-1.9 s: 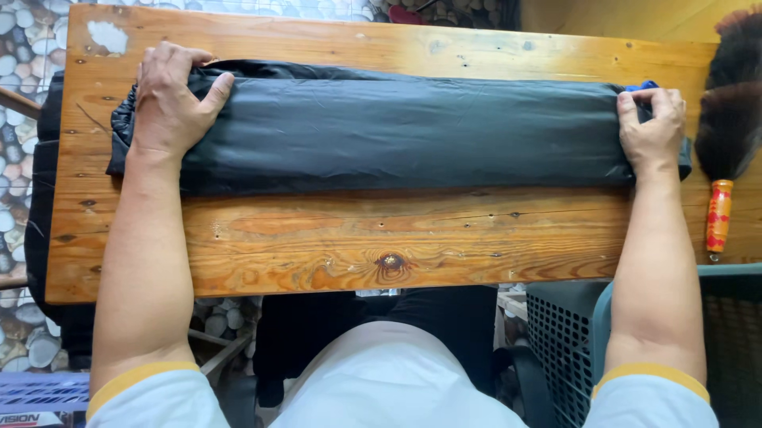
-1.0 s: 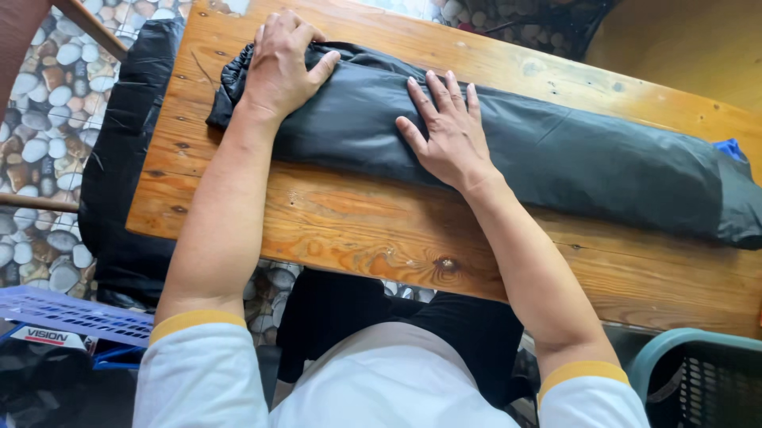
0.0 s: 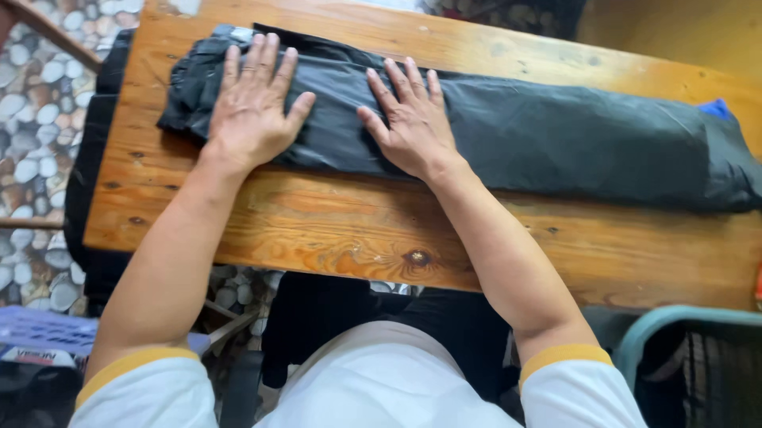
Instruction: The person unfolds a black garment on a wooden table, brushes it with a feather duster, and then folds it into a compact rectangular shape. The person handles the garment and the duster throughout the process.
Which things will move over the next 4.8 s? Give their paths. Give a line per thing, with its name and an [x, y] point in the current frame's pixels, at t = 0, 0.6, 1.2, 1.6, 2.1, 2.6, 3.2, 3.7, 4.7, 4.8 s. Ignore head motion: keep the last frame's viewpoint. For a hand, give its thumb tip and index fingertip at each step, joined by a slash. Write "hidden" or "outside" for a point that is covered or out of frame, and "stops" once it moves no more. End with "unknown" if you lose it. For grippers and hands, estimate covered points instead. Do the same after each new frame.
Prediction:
black garment with blue collar: [464, 131] [442, 124] [442, 122] [443, 116] [438, 123] [425, 121] [443, 118] [452, 123] [466, 125] [470, 127]
left hand: [309, 96]/[289, 47] [302, 98]/[278, 51] [300, 94]/[276, 47] [239, 55]/[240, 24] [246, 54]/[249, 26] [239, 52]/[240, 21] [175, 130]/[133, 128] [162, 131]/[162, 130] [258, 120]/[213, 94] [259, 120]/[211, 92]
right hand: [358, 111]/[366, 71] [583, 116]/[597, 82] [646, 115]/[657, 90] [662, 115]/[661, 90] [519, 72]/[536, 39] [279, 117]/[279, 76] [278, 117]/[279, 76] [272, 114]/[279, 75] stops

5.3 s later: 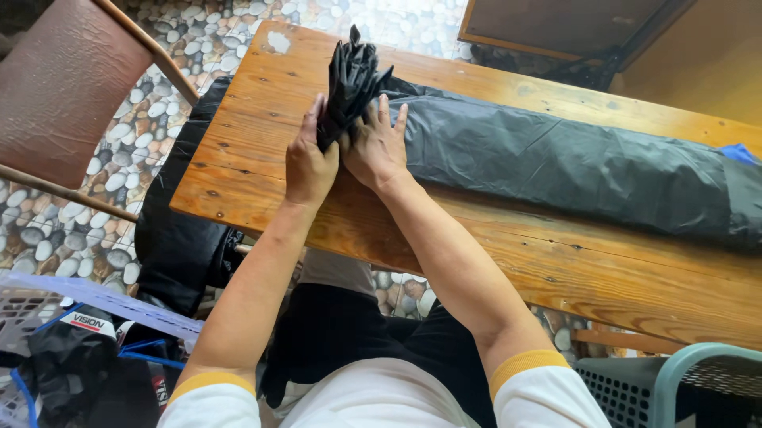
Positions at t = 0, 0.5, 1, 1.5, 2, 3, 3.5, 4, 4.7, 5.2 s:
black garment with blue collar: [536, 157] [537, 158] [535, 158] [535, 159] [533, 157] [551, 162] [569, 164] [590, 168] [583, 163] [581, 160]
left hand: [330, 136]/[316, 96] [334, 148]/[352, 115] [363, 158]/[358, 113] [399, 115]/[386, 90] [352, 90]/[339, 70] [375, 132]/[348, 105] [393, 149]/[380, 99] [414, 180]/[413, 122] [407, 178]/[419, 137] [461, 130]/[461, 99]
right hand: [340, 131]/[348, 99] [398, 87]/[406, 56] [364, 149]/[366, 116] [412, 120]/[406, 101] [389, 141]/[390, 129] [393, 149]/[397, 132] [410, 136]/[417, 128] [456, 93]/[455, 99] [457, 117]/[475, 101] [483, 110]/[488, 90]

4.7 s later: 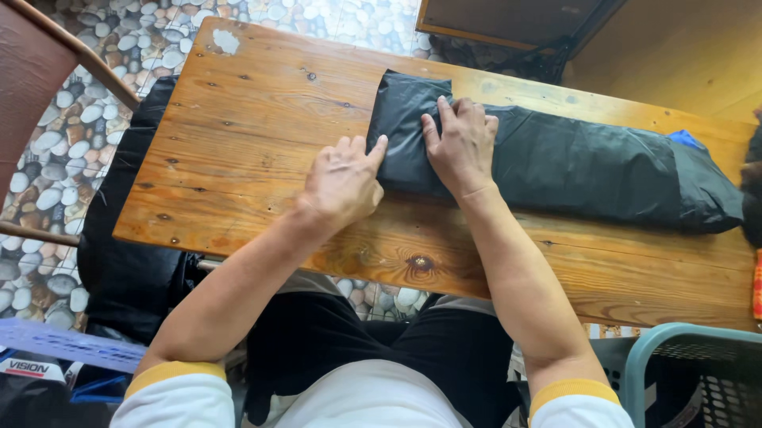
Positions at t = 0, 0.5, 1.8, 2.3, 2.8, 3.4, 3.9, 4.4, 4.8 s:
black garment with blue collar: [548, 160] [545, 158] [527, 153] [520, 149] [529, 152] [527, 154] [514, 157] [517, 152] [516, 148]
left hand: [376, 184]/[385, 140] [428, 131]/[425, 98] [392, 86]/[378, 100] [403, 92]/[383, 65] [432, 136]/[430, 103] [450, 169]/[449, 131] [447, 171]/[442, 134] [453, 161]/[445, 121] [446, 136]/[442, 97]
right hand: [422, 118]/[439, 101] [448, 110]/[452, 90] [433, 151]/[433, 117] [429, 148]/[429, 113] [445, 143]/[446, 115] [480, 119]/[478, 94] [626, 93]/[607, 90] [513, 134]/[526, 103] [456, 166]/[456, 132]

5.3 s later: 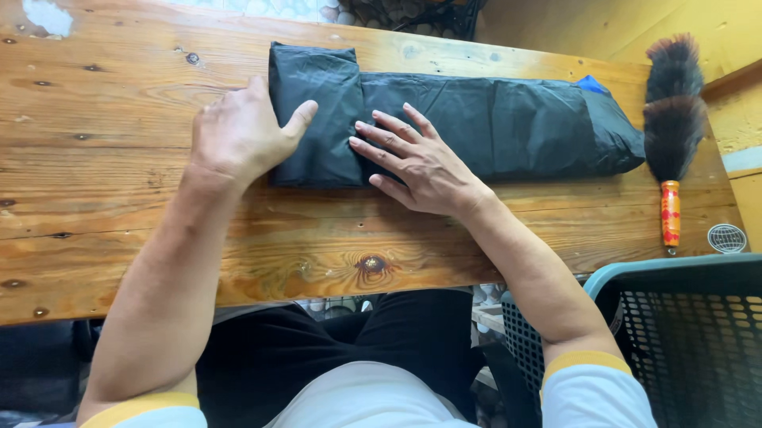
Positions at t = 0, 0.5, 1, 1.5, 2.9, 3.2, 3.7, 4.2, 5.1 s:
black garment with blue collar: [452, 125] [479, 126] [495, 122] [487, 124] [469, 128] [463, 129] [457, 126] [458, 119] [458, 119]
left hand: [315, 103]/[262, 86] [354, 101]/[338, 69] [391, 183]/[401, 107] [366, 171]/[396, 115] [433, 132]/[435, 88] [434, 136]/[436, 93] [441, 141]/[433, 92] [441, 139]/[430, 92] [463, 127]/[451, 83]
right hand: [370, 178]/[350, 141] [388, 159]/[371, 131] [455, 99]/[445, 103] [437, 113]/[434, 98] [457, 97]/[452, 68] [509, 70]/[484, 61] [486, 101]/[499, 76] [497, 92]/[499, 79] [507, 89]/[505, 76]

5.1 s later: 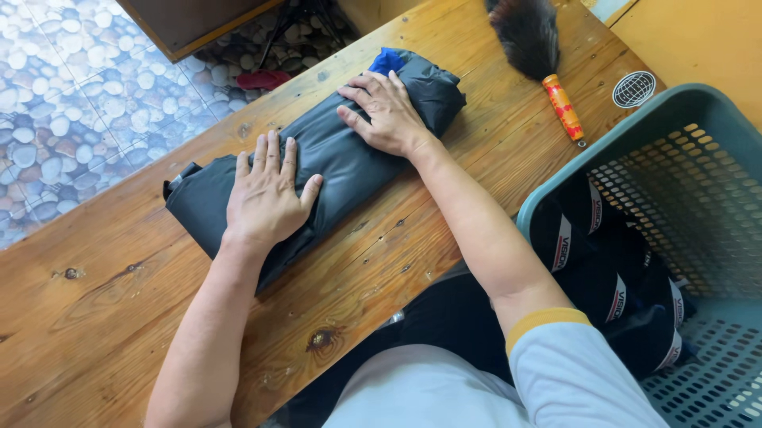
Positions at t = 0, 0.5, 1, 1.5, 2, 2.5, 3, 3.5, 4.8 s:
right hand: [341, 109]/[338, 90] [442, 38]/[407, 40] [475, 50]/[429, 45] [415, 48]/[412, 20] [319, 156]/[308, 118] [318, 158]/[308, 120] [352, 97]/[339, 73] [468, 48]/[424, 56] [401, 142]/[415, 142]

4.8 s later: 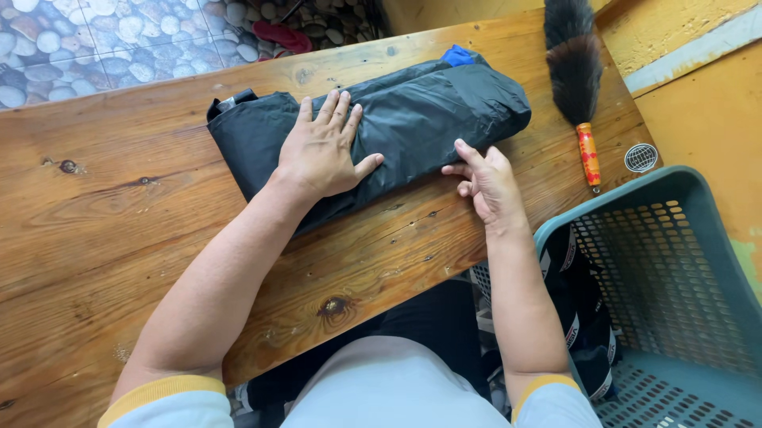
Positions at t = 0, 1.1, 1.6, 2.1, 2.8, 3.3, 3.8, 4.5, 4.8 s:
black garment with blue collar: [369, 137] [332, 137] [313, 145] [320, 151] [334, 158] [331, 154] stops
left hand: [383, 159]/[358, 109] [374, 169]/[375, 125] [371, 143]/[363, 90] [311, 85]/[284, 100] [320, 73]/[295, 91] [324, 87]/[306, 93] [314, 77]/[304, 64] [357, 172]/[330, 131] [358, 171]/[330, 128]
right hand: [456, 143]/[462, 147] [428, 178]/[408, 134] [373, 139]/[356, 109] [364, 155]/[352, 128] [349, 176]/[330, 144] [342, 182]/[328, 153] [328, 197]/[324, 152] [357, 146]/[356, 106] [349, 132]/[351, 89]

